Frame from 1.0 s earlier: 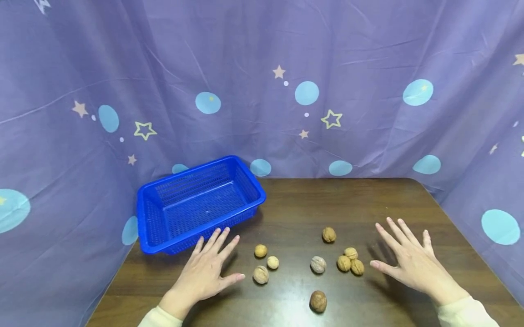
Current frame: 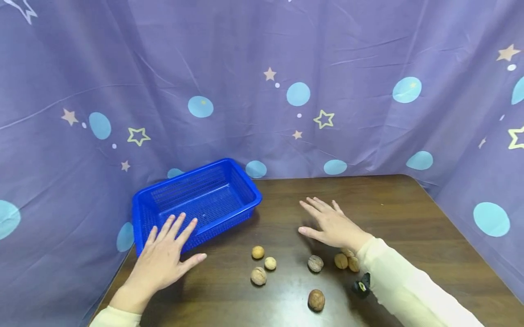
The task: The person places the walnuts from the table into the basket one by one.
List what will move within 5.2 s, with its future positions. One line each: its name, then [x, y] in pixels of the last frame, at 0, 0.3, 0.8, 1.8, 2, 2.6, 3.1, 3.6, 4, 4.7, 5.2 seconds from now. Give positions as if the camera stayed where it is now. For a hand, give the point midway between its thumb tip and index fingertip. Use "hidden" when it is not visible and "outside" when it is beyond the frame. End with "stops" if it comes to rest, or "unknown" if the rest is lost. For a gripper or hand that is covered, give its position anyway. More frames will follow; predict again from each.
blue plastic basket: [197, 206] [197, 206] [197, 206] [198, 204] [200, 204] [214, 205] [233, 204] [254, 202] [266, 202] stops
left hand: [195, 237] [176, 228] [166, 224] [162, 226] [159, 226] unknown
right hand: [295, 215] [264, 206] [237, 197] unknown

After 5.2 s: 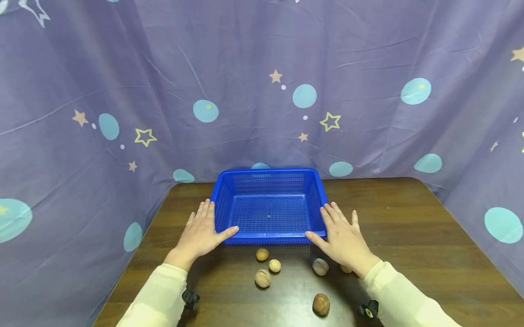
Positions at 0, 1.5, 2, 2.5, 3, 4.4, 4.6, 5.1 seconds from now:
golden-brown walnut: hidden [359, 268] [359, 268] [359, 253] [334, 214] [264, 192] [265, 198] [267, 204]
right hand: [308, 220] [357, 264] [349, 267] [350, 253] [326, 215] [257, 194] [258, 200] [260, 204]

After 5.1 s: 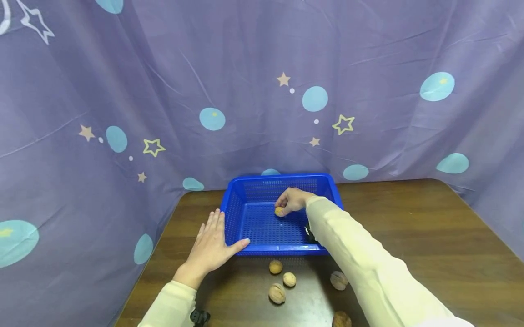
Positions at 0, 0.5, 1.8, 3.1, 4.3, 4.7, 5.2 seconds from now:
pale tan walnut: [372, 262] [372, 262] [372, 262] [372, 262] [371, 261] [375, 253] [377, 234]
right hand: [272, 212] [274, 202] [377, 231] [367, 260] [364, 262] [367, 254] [370, 235]

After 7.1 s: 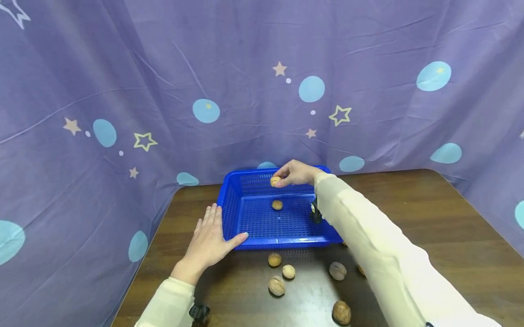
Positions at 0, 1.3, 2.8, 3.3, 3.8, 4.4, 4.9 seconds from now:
pale tan walnut: [275, 181] [275, 195] stops
golden-brown walnut: [361, 271] [361, 271] [361, 271] [361, 271] [361, 271] [367, 268] [369, 263]
right hand: [268, 183] [268, 195] [369, 191] [378, 237] [367, 258] [358, 267] [359, 264]

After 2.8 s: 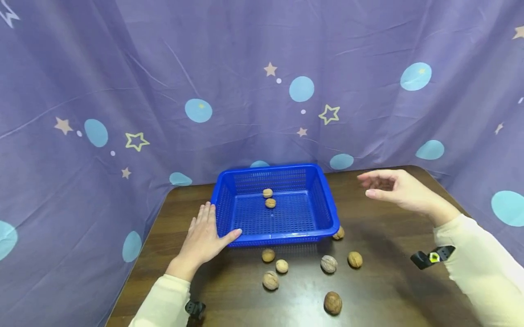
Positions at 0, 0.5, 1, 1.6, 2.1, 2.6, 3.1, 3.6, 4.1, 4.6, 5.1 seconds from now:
golden-brown walnut: [355, 260] [355, 260] [355, 260] [356, 260] [358, 256] [360, 237] [349, 209] [316, 186] [281, 176] [278, 182] [278, 195]
right hand: [356, 186] [366, 230] [355, 250] [347, 260] [349, 257] [350, 238] [340, 211] [306, 188] [272, 178] [269, 184] [271, 197]

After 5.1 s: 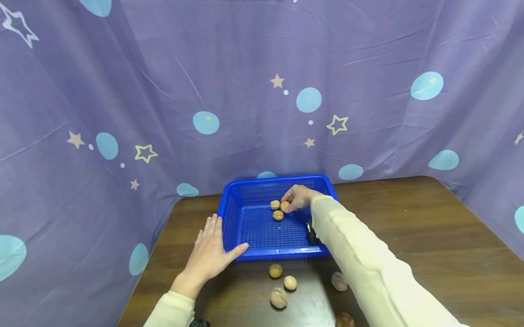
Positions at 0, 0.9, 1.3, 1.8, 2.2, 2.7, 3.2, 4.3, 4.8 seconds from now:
brown walnut: [350, 248] [350, 248] [350, 248] [350, 248] [350, 248] [351, 248] [353, 247] [353, 206] [326, 195]
right hand: [278, 208] [278, 192] [306, 179] [363, 223] [355, 243] [341, 247] [342, 247] [343, 207] [316, 197]

